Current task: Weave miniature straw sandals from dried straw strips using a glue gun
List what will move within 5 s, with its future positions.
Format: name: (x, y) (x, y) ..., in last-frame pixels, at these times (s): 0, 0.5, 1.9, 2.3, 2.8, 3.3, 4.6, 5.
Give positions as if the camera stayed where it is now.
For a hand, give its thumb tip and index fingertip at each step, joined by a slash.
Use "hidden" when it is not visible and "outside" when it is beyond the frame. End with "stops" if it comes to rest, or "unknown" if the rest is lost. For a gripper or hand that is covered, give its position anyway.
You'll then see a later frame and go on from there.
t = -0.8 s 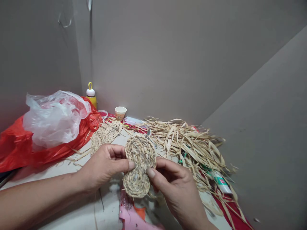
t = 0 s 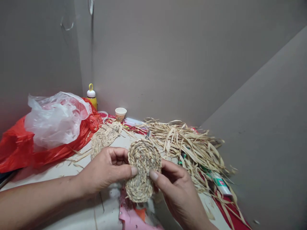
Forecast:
woven straw sole with braided tail: (142, 170) (141, 174) (139, 164) (141, 161) (138, 157) (137, 150) (141, 162) (141, 162)
left hand: (143, 175)/(145, 168) (145, 180)/(147, 173) (135, 160)/(133, 165) (133, 156)/(129, 156) (133, 157)/(126, 155) (130, 151)/(124, 151) (136, 164)/(132, 161) (136, 165)/(132, 162)
right hand: (148, 172)/(147, 174) (142, 178)/(143, 182) (145, 161)/(150, 174) (147, 161)/(153, 173) (155, 164)/(147, 161) (151, 157)/(139, 160) (156, 160)/(157, 162) (155, 158)/(157, 162)

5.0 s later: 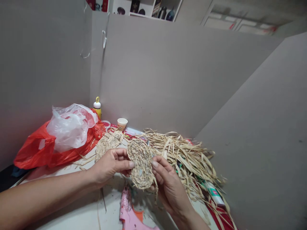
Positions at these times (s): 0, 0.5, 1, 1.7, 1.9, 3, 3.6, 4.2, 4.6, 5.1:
woven straw sole with braided tail: (141, 164) (141, 164) (141, 164) (145, 160) (142, 162) (135, 164) (125, 147) (134, 163) (141, 181) (143, 177)
left hand: (137, 165)/(134, 164) (137, 165)/(131, 165) (137, 165)/(131, 165) (135, 155)/(134, 159) (134, 152)/(132, 155) (131, 148)/(127, 151) (122, 137)/(119, 139) (131, 148)/(128, 148) (138, 160)/(136, 161) (136, 161)/(136, 161)
right hand: (152, 161)/(154, 165) (152, 162)/(152, 167) (150, 168)/(150, 168) (150, 162)/(151, 166) (148, 165)/(149, 164) (151, 163)/(146, 160) (195, 160)/(198, 163) (159, 155)/(159, 157) (139, 171)/(139, 167) (142, 174)/(141, 172)

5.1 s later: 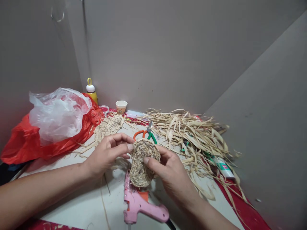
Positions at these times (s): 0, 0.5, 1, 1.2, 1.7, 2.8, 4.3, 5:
woven straw sole with braided tail: (143, 163) (144, 162) (141, 169) (141, 166) (142, 171) (142, 169) (140, 175) (143, 167)
left hand: (135, 146)/(135, 146) (124, 129)/(123, 130) (138, 157)/(135, 145) (137, 155)/(133, 143) (137, 159)/(134, 146) (136, 159)/(132, 146) (138, 193)/(155, 174) (131, 137)/(125, 150)
right hand: (142, 159)/(142, 157) (144, 156)/(143, 152) (141, 164)/(137, 157) (144, 158)/(140, 153) (142, 162)/(143, 162) (153, 152)/(147, 152) (140, 164)/(142, 168) (146, 157)/(144, 155)

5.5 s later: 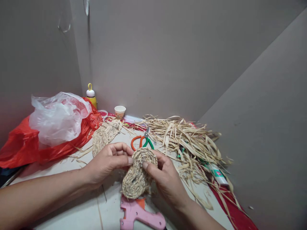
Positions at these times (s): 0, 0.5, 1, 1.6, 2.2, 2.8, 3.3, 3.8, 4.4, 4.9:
woven straw sole with braided tail: (139, 172) (129, 169) (122, 144) (111, 145) stops
left hand: (135, 162)/(133, 157) (130, 155)/(127, 152) (118, 137)/(115, 135) (132, 158)/(132, 166) (139, 164)/(138, 168) (138, 168)/(133, 173) (142, 173)/(132, 172) (102, 112)/(100, 107) (96, 110)/(95, 107) (103, 125)/(102, 124)
right hand: (142, 164)/(142, 164) (136, 180)/(133, 161) (156, 149)/(159, 149) (144, 160)/(141, 168) (142, 165)/(148, 182) (137, 168)/(141, 157) (183, 157)/(181, 160) (154, 149)/(156, 150) (162, 151)/(163, 167) (147, 152)/(146, 149)

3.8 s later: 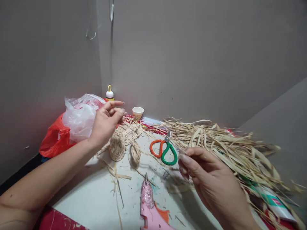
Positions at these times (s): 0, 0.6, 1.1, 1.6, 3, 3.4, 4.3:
woven straw sole with braided tail: (135, 154) (135, 154) (135, 154) (135, 154) (135, 154) (135, 154) (159, 156)
miniature straw sandal with straps: (117, 145) (117, 145) (121, 139) (97, 120) (105, 146) stops
left hand: (125, 112)/(123, 107) (117, 110)/(116, 107) (123, 125)/(122, 123) (116, 105)/(114, 109) (125, 118)/(126, 119) (130, 139)/(128, 134) (157, 148)/(152, 134)
right hand: (183, 156)/(185, 157) (196, 160)/(195, 179) (174, 159)/(171, 155) (177, 155)/(176, 177) (176, 157)/(183, 178) (165, 164)/(167, 161) (156, 169)/(157, 149)

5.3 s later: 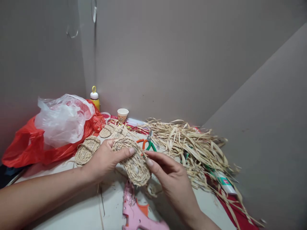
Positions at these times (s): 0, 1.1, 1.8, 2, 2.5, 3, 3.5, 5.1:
woven straw sole with braided tail: (132, 162) (133, 161) (123, 146) (120, 142) (116, 146) (128, 161) (132, 166) (131, 160)
pink glue gun: (134, 214) (134, 214) (134, 214) (133, 213) (152, 210) (183, 205) (177, 202) hidden
left hand: (137, 149)/(135, 149) (143, 160)/(144, 157) (133, 147)/(130, 146) (129, 143)/(125, 143) (127, 147)/(124, 145) (135, 164)/(132, 161) (138, 170)/(138, 165) (138, 163)/(138, 159)
right hand: (147, 160)/(146, 153) (144, 163)/(146, 156) (155, 157)/(153, 146) (152, 215)/(147, 210) unknown

